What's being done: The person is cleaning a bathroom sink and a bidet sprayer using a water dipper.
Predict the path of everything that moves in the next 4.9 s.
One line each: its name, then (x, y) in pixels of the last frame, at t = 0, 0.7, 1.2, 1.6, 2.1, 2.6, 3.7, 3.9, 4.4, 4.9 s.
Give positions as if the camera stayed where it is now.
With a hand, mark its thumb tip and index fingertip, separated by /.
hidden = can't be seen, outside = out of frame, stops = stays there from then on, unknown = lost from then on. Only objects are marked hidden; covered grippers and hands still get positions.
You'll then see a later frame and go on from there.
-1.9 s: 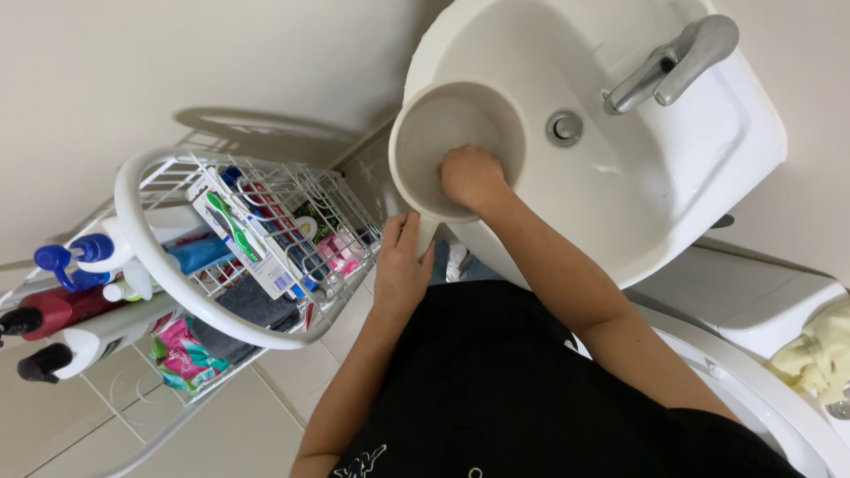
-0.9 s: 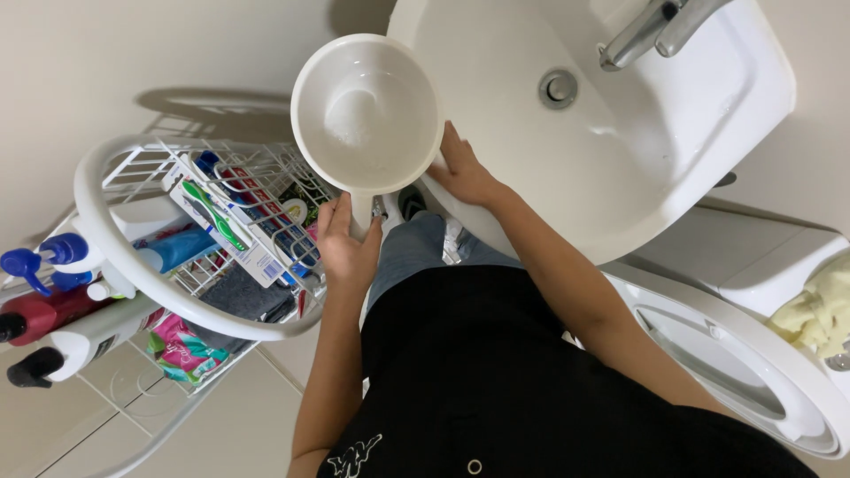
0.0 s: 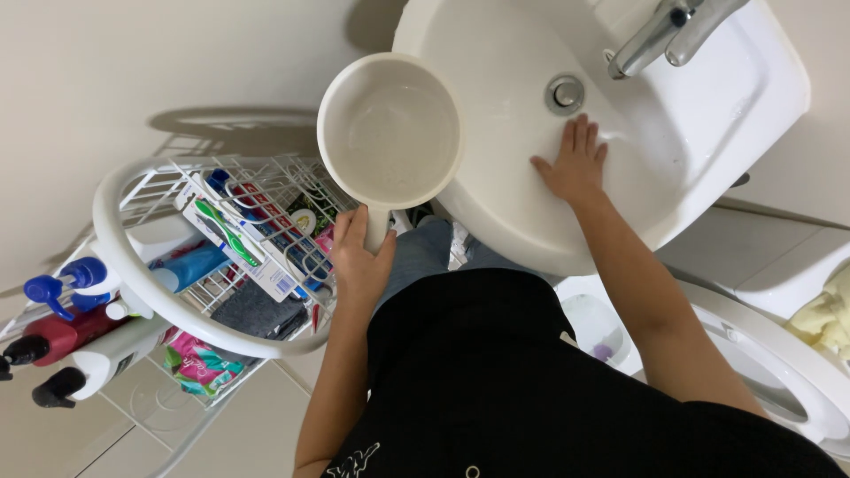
white plastic water dipper: (390, 131) (397, 129) (404, 124) (412, 123) (417, 123) (512, 128) (565, 156) (550, 158) (544, 155) (554, 156)
left hand: (395, 234)/(366, 205) (398, 232)/(369, 203) (405, 226)/(376, 198) (409, 226)/(380, 194) (406, 223)/(380, 191) (453, 213)/(443, 175) (484, 223)/(492, 186) (479, 221)/(484, 188) (482, 217)/(480, 184) (486, 192)/(478, 165)
right hand: (532, 160)/(563, 126) (552, 202)/(561, 172) (508, 214)/(505, 192) (467, 149)/(478, 124) (511, 249)/(533, 216) (581, 228)/(590, 237) (517, 184)/(527, 201) (559, 114)/(549, 137) (593, 87)/(606, 54) (598, 121)/(627, 90)

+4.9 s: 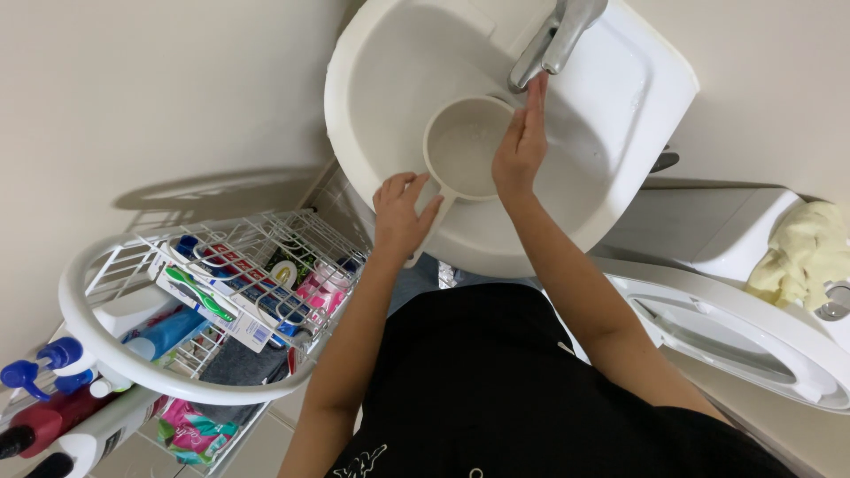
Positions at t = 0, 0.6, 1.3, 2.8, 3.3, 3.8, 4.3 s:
left hand: (438, 198)/(427, 176) (428, 179)/(429, 150) (425, 175)/(428, 150) (421, 179)/(428, 167) (415, 181)/(419, 172) (409, 180)/(418, 172) (408, 179)/(416, 172)
right hand: (519, 112)/(535, 79) (551, 54)/(522, 58) (541, 60)/(545, 53) (551, 48)/(537, 59) (538, 41)/(525, 37) (560, 9)/outside (559, 8)/outside

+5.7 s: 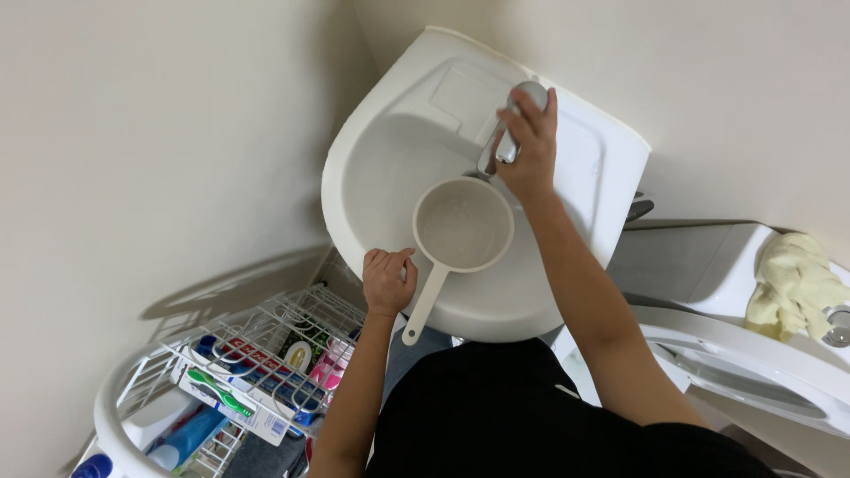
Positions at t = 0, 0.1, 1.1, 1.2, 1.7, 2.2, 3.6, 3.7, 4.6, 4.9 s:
left hand: (407, 258)/(412, 251) (406, 257)/(414, 250) (413, 260)/(406, 239) (417, 259)/(404, 238) (415, 258)/(406, 237) (418, 259)/(407, 239) (420, 254)/(413, 236) (419, 253)/(412, 234) (422, 255)/(421, 236) (421, 254)/(421, 235)
right hand: (499, 135)/(499, 115) (480, 152)/(485, 145) (483, 156)/(481, 143) (481, 162)/(476, 169) (522, 94)/(518, 82) (495, 114)/(506, 134) (508, 104)/(506, 128) (528, 85)/(510, 86) (503, 119)/(524, 98) (478, 179)/(508, 146)

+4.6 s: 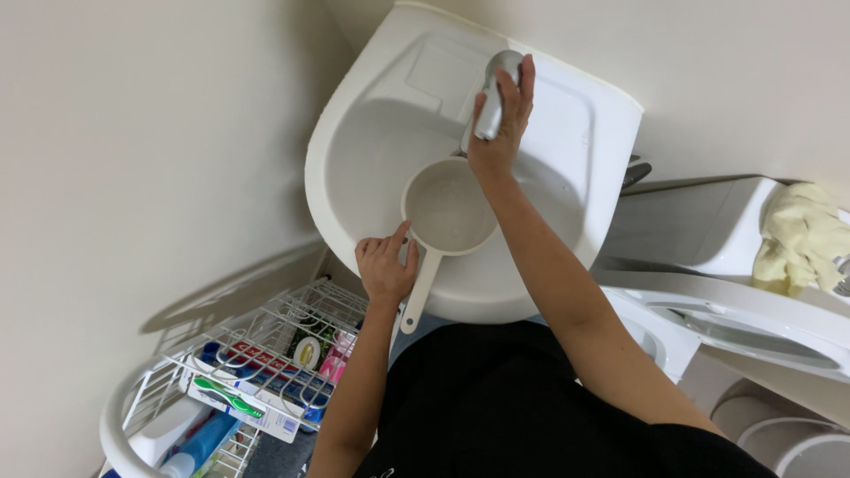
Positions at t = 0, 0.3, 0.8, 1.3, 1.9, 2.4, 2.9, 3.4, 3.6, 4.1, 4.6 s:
left hand: (412, 240)/(409, 221) (410, 239)/(408, 220) (412, 240)/(411, 221) (409, 239)/(410, 220) (409, 239)/(407, 219) (413, 241)/(410, 230) (489, 386)/(484, 370) outside/(507, 465) outside (413, 237)/(409, 233) (409, 235)/(409, 234)
right hand: (476, 93)/(495, 68) (458, 158)/(483, 121) (455, 163)/(444, 150) (472, 138)/(503, 122) (479, 115)/(472, 98) (483, 102)/(472, 98) (477, 102)/(477, 117) (478, 105)/(480, 117) (480, 103)/(479, 110) (481, 114)/(472, 119) (436, 216)/(435, 216)

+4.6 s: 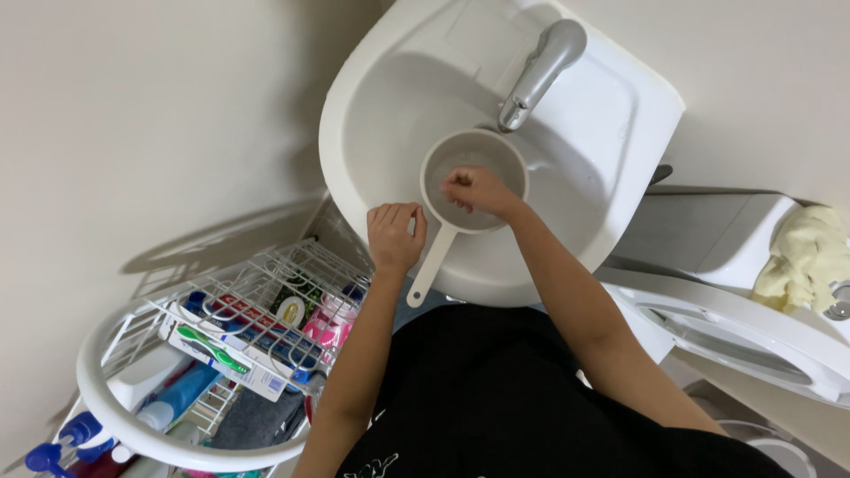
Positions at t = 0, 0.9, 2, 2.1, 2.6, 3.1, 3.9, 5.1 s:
right hand: (447, 191)/(446, 191) (465, 189)/(479, 199) (506, 137)/(518, 106) (508, 131)/(538, 105) (516, 82)/(515, 103) (517, 100)/(524, 77) (513, 138)/(528, 102) (587, 161)/(602, 122)

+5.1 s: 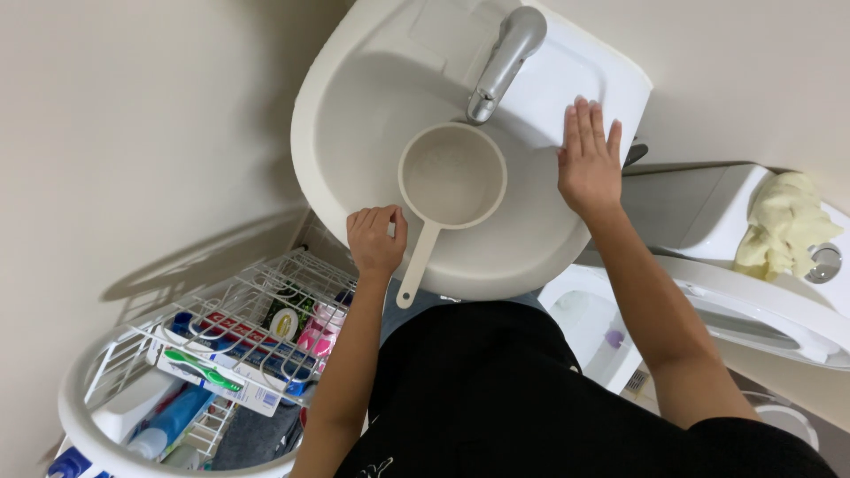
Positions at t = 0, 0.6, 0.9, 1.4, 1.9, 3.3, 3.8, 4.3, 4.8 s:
white plastic water dipper: (452, 177) (452, 177) (452, 177) (452, 177) (458, 176) (306, 180) (266, 198) (276, 199) (310, 185)
left hand: (398, 210)/(398, 210) (395, 206)/(395, 208) (396, 207)/(396, 209) (398, 206)/(398, 209) (455, 257)/(430, 231) (342, 282)/(308, 258) (321, 293)/(285, 273) (329, 290)/(295, 270) (337, 290)/(308, 262)
right hand: (561, 148)/(571, 108) (572, 178)/(608, 148) (583, 126)/(628, 102) (558, 206)/(559, 199) (540, 252)/(543, 240) (440, 279)/(415, 274) (359, 233)/(341, 211) (361, 185)/(361, 164) (353, 189)/(361, 189)

